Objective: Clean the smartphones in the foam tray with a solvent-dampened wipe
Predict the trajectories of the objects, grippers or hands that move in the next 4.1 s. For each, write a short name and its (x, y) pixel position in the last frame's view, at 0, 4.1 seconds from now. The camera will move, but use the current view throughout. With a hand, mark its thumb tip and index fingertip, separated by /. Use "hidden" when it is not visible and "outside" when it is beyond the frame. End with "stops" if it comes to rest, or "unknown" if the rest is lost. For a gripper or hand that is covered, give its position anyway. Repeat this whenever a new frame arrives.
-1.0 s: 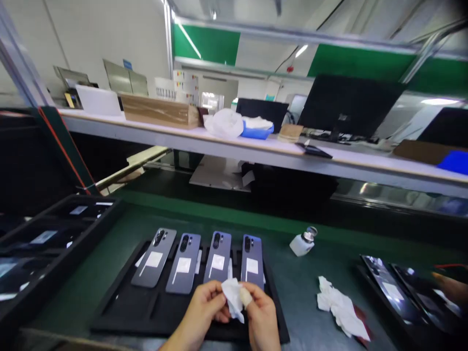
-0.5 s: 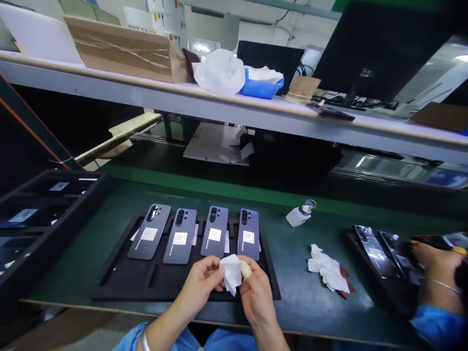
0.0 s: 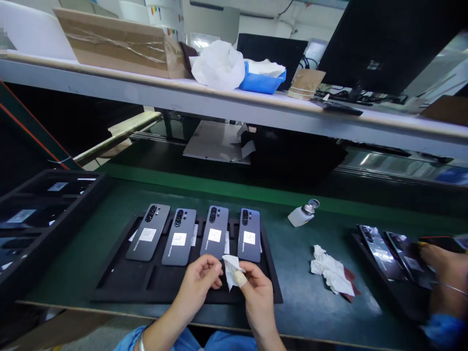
small white wipe: (231, 269) (305, 204)
left hand: (224, 264)/(223, 268) (243, 277)/(255, 271)
right hand: (235, 273)/(234, 266) (314, 206)/(310, 200)

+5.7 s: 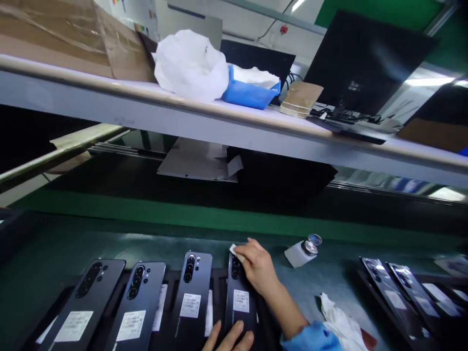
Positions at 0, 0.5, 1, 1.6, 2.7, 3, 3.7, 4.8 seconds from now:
small white wipe: (235, 251) (239, 269) (236, 266) (187, 290) (188, 271) (194, 253) (130, 283) (138, 266)
right hand: (243, 261)/(233, 258) (242, 269)/(236, 264) (245, 270)/(240, 264) (193, 286)/(179, 288) (195, 269)/(184, 268) (197, 265)/(188, 263) (139, 289)/(121, 296) (146, 277)/(133, 278)

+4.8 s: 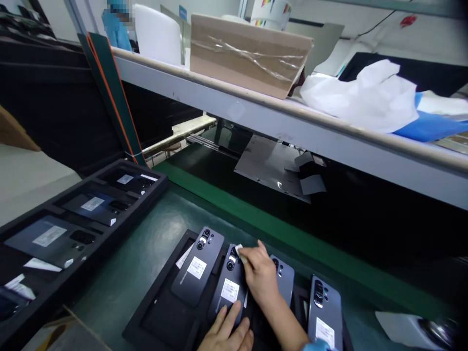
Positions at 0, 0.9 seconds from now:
small white wipe: (238, 249) (188, 247)
left hand: (245, 335)/(250, 333) (220, 335)/(223, 296)
right hand: (243, 261)/(235, 257) (202, 250)/(188, 249)

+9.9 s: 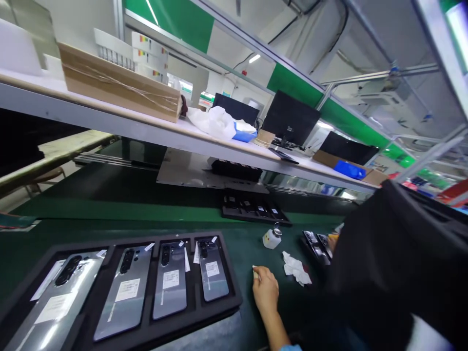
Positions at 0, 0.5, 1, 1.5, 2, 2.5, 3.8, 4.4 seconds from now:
small white wipe: (254, 269) (265, 266) (271, 271) stops
gray smartphone with white label: hidden hidden (229, 257) (230, 257) (231, 270) (231, 256) stops
gray smartphone with white label: hidden hidden (194, 275) (197, 267) (200, 278) (196, 257) stops
gray smartphone with white label: hidden hidden (156, 284) (152, 270) stops
gray smartphone with white label: hidden hidden (107, 285) (104, 293) (104, 293) (104, 293) (110, 276) (102, 275)
right hand: (258, 274)/(254, 269) (271, 272)/(266, 265) (225, 278)/(224, 259) (225, 276)/(225, 251) (243, 259)/(241, 248) (234, 252)/(235, 237) (236, 251)/(234, 243) (237, 251)/(235, 242)

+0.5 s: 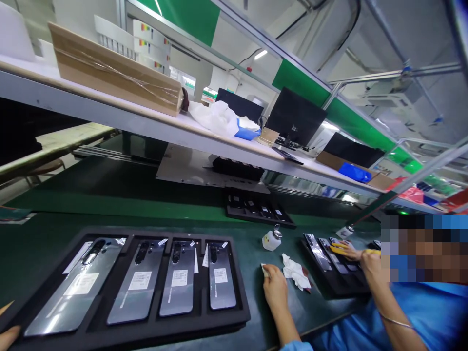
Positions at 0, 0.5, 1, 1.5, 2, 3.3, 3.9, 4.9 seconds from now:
gray smartphone with white label: hidden (226, 259) (226, 259) (227, 272) (228, 257) (226, 259) (226, 259) (226, 246)
gray smartphone with white label: hidden (190, 276) (193, 267) (196, 279) (193, 257) stops
gray smartphone with white label: hidden (151, 283) (148, 268) stops
gray smartphone with white label: hidden (98, 284) (95, 292) (95, 292) (95, 292) (103, 275) (94, 273) (108, 264)
right hand: (270, 275)/(264, 267) (222, 280)/(221, 260) (222, 277)/(223, 251) (241, 261)/(240, 250) (232, 254)/(234, 237) (234, 252)/(232, 244) (235, 252)/(233, 243) (237, 251)/(233, 249)

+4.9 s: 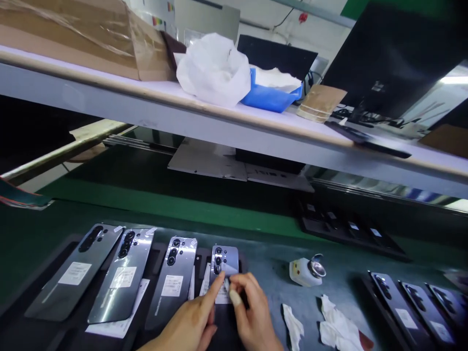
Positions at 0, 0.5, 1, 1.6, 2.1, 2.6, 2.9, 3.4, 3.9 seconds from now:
clear protective films: (224, 278) (226, 332) outside (159, 342) (155, 348) (93, 334) (93, 341) (93, 335) outside
left hand: (209, 332)/(222, 276) (214, 317)/(229, 307) (153, 331)/(164, 334) (158, 318)/(168, 271) (147, 341)/(166, 326) (93, 307)/(93, 321) (100, 300)/(111, 270) (91, 321)/(114, 294) outside/(14, 325)

